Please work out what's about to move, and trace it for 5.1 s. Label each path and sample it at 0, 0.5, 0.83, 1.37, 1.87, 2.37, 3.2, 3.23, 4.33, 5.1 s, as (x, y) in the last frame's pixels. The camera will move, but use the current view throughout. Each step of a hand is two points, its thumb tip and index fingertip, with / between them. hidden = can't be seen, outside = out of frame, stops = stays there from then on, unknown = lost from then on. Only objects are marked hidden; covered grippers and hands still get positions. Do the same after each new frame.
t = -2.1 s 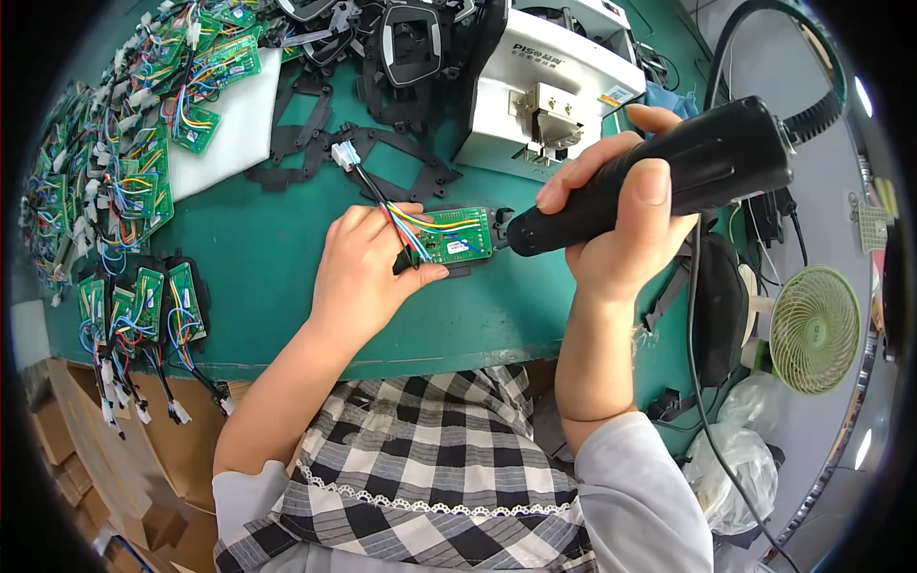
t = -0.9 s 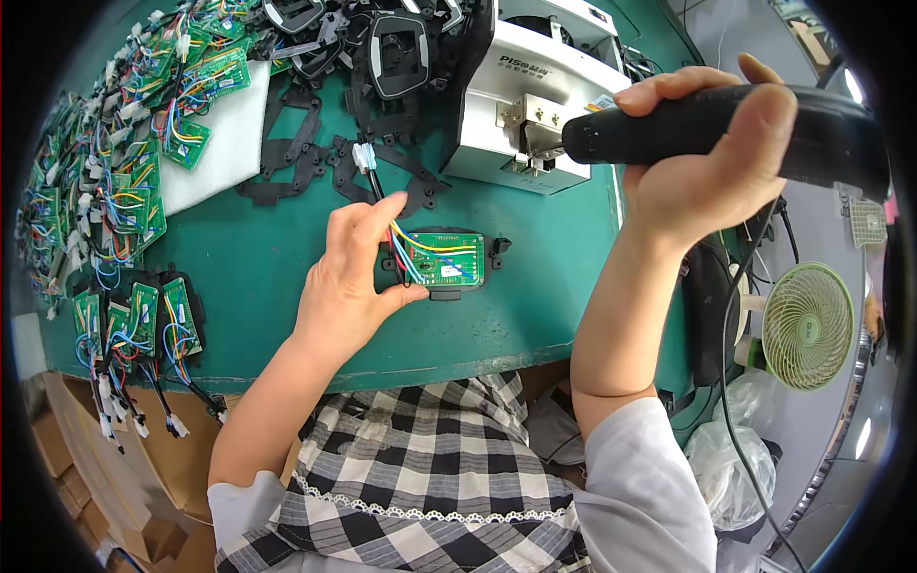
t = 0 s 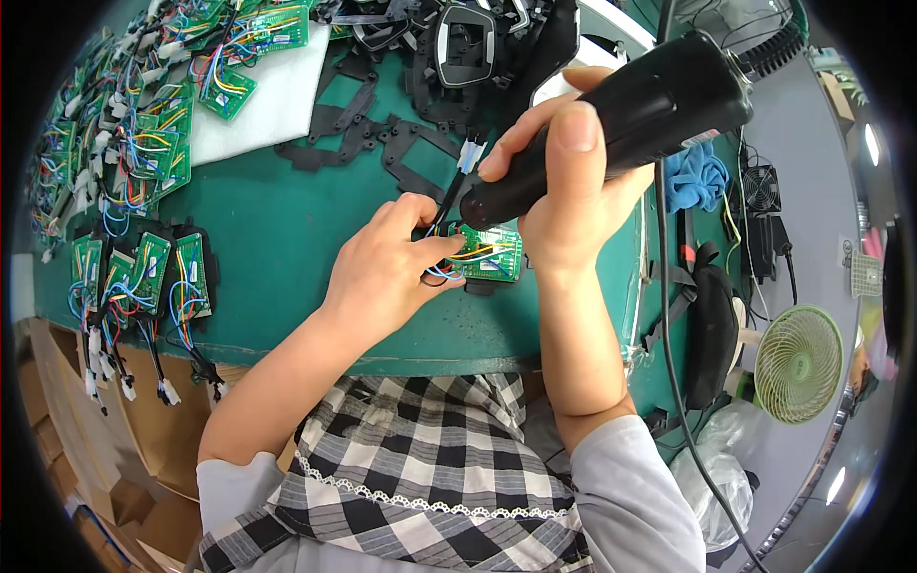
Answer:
black electric screwdriver: (609, 132) (610, 142) (757, 176) (658, 224) (597, 222) (605, 226) (666, 208) (663, 207) (682, 234) (671, 222)
green wired circuit board on black bracket: (481, 254) (483, 256) (474, 257) (479, 249) (482, 250) (478, 248) (191, 273) stops
left hand: (450, 281)/(458, 242) (449, 284)/(458, 242) (443, 269)/(445, 237) (450, 246)/(450, 230) (455, 245)/(452, 234) (453, 248)/(453, 214) (178, 211)/(148, 188) (226, 189)/(203, 157) (459, 211)/(457, 189) unknown
right hand: (564, 104)/(565, 70) (613, 139)/(578, 76) (814, 164)/(771, 108) (726, 236)/(661, 128) (595, 254)/(579, 131) (670, 243)/(627, 129) (751, 202)/(703, 147) (748, 200)/(699, 143) (755, 240)/(728, 177) (741, 226)/(707, 168)

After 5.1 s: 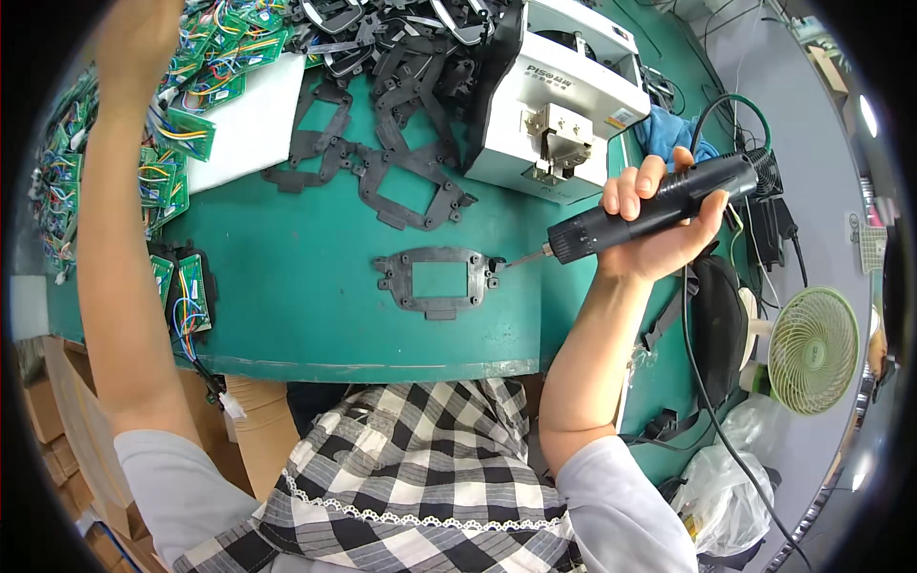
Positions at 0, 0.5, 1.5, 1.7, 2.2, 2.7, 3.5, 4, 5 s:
black electric screwdriver: (652, 209) (647, 206) (716, 134) (703, 158) (664, 194) (628, 183) (726, 150) (731, 165) (734, 110)
black plastic bracket: (438, 279) (438, 279) (450, 278) (446, 277) (450, 274) (449, 273) (451, 273) (453, 273) (457, 277)
right hand: (729, 204)/(683, 146) (723, 202)/(680, 145) (761, 105)/(723, 65) (754, 134)/(699, 79) (720, 177)/(673, 118) (623, 174)/(609, 108) (800, 134)/(750, 75) (803, 144)/(753, 87) (733, 63)/(703, 51)

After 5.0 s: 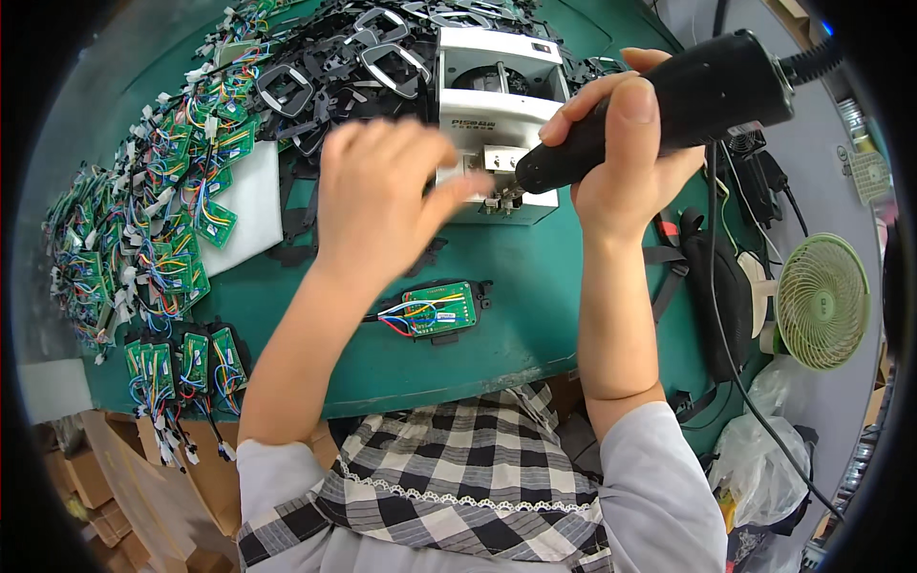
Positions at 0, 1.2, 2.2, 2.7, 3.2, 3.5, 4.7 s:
black electric screwdriver: (652, 115) (559, 270) (628, 134) (640, 139) (566, 185) (497, 194) (439, 196)
green circuit board with wires: (438, 309) (439, 298) (450, 300) (452, 299) (458, 295) (455, 293) (460, 300)
left hand: (472, 195)/(440, 164) (429, 326)/(410, 276) (430, 329)/(416, 292) (430, 326)/(414, 292) (431, 326)/(419, 292) (433, 324)/(426, 287) (433, 323)/(438, 301)
right hand: (630, 77)/(619, 53) (526, 286)/(543, 204) (625, 86)/(623, 62) (645, 89)/(634, 62) (535, 153)/(541, 103) (485, 172)/(474, 113) (368, 252)/(388, 179)

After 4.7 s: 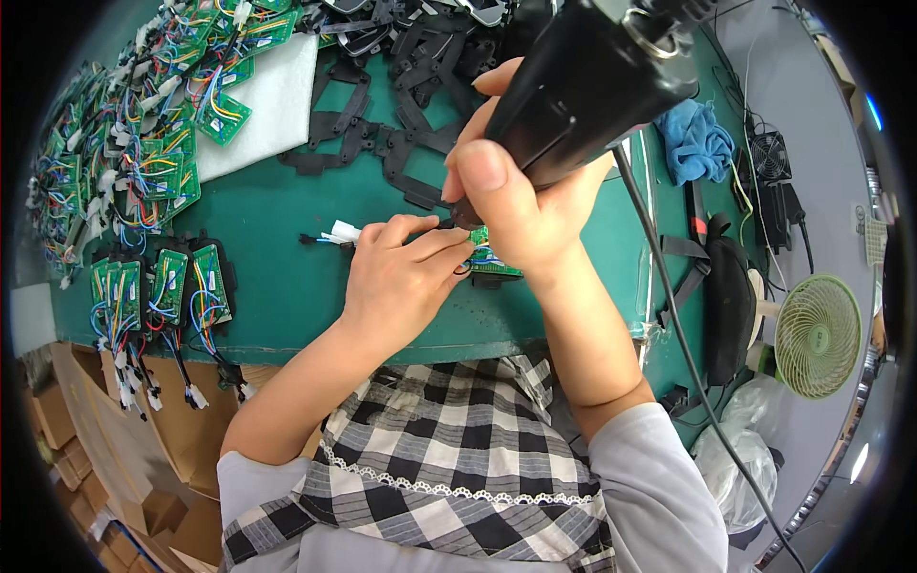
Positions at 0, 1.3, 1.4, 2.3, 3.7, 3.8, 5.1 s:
black electric screwdriver: (566, 107) (602, 169) (588, 167) (656, 182) (667, 197) (665, 196) (745, 124)
green circuit board with wires: (487, 254) (484, 245) (484, 246) (454, 232) (165, 284) stops
black plastic bracket: (490, 266) (490, 259) (490, 260) (468, 224) hidden hidden hidden
left hand: (454, 274)/(467, 249) (453, 237)/(456, 229) (449, 235)/(455, 228) (426, 270)/(422, 219) (204, 112)/(232, 79) (206, 114)/(230, 78) (404, 243)/(387, 197)
right hand: (470, 142)/(489, 79) (553, 177)/(555, 103) (520, 193)/(535, 109) (776, 162)/(691, 69) (741, 201)/(692, 131) (740, 200)/(691, 130) (772, 87)/(744, 61)

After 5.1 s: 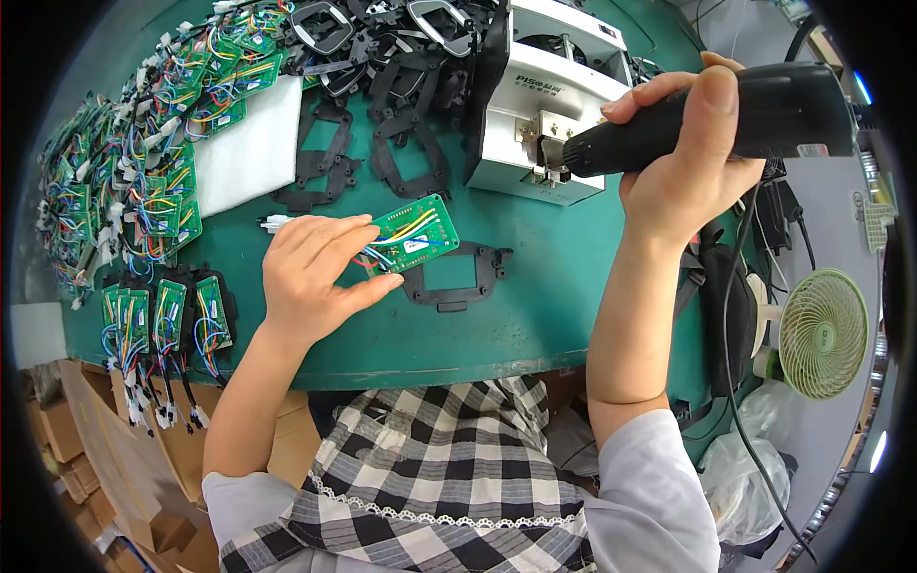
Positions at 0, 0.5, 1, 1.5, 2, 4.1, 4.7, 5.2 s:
black electric screwdriver: (705, 122) (706, 138) (656, 146) (614, 166) (601, 181) (703, 127) (547, 151) (521, 173)
green circuit board with wires: (413, 236) (427, 257) (450, 273) (451, 274) (449, 273) (473, 276) stops
black plastic bracket: (450, 274) (450, 274) (456, 276) (457, 275) (455, 274) (478, 279) (480, 283) (478, 290)
left hand: (388, 275)/(368, 232) (401, 289)/(385, 251) (424, 299)/(419, 261) (425, 298)/(421, 262) (421, 302)/(420, 261) (440, 319)/(437, 268) (440, 309)/(448, 276) (447, 302)/(446, 275)
right hand: (722, 73)/(701, 55) (745, 102)/(714, 67) (672, 97)/(648, 90) (594, 146)/(588, 107) (596, 179)/(583, 114) (736, 90)/(704, 53) (507, 140)/(515, 91) (434, 238)/(458, 120)

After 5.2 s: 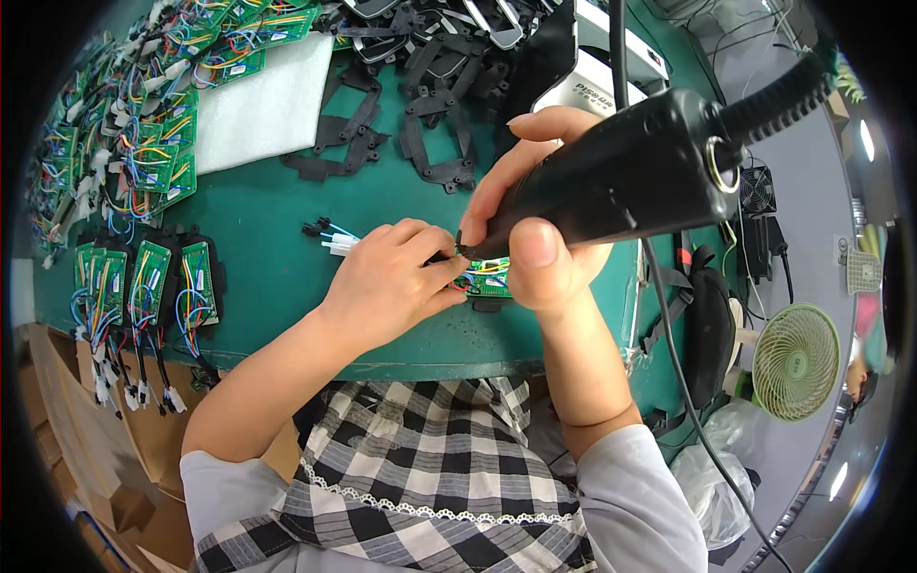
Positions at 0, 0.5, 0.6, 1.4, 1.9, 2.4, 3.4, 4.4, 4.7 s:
black electric screwdriver: (602, 182) (748, 174) (745, 166) (605, 254) (586, 272) (682, 232) (672, 231) (727, 229) (747, 188)
green circuit board with wires: (484, 274) (481, 274) (481, 274) (470, 266) (465, 269) (309, 182) (107, 287) stops
black plastic bracket: (487, 284) (487, 278) (487, 277) (479, 288) (473, 289) (323, 185) hidden hidden hidden
black plastic bracket: (438, 142) (438, 142) (438, 142) (438, 142) (438, 142) (438, 142) (461, 198) (482, 272) (482, 272)
green circuit board with wires: hidden hidden hidden hidden hidden hidden hidden (399, 134) (435, 218)
left hand: (455, 293)/(459, 266) (462, 279)/(447, 263) (458, 274)/(447, 262) (458, 262)/(453, 248) (452, 253)/(451, 244) (298, 231)/(270, 160) (442, 207)/(424, 185) (391, 204)/(376, 107) (418, 269)/(397, 210)
right hand: (524, 231)/(528, 113) (795, 156)/(757, 106) (786, 146)/(750, 99) (571, 283)/(573, 172) (533, 342)/(534, 187) (765, 234)/(722, 176) (744, 235)/(710, 177) (800, 249)/(764, 186) (794, 178)/(760, 127)

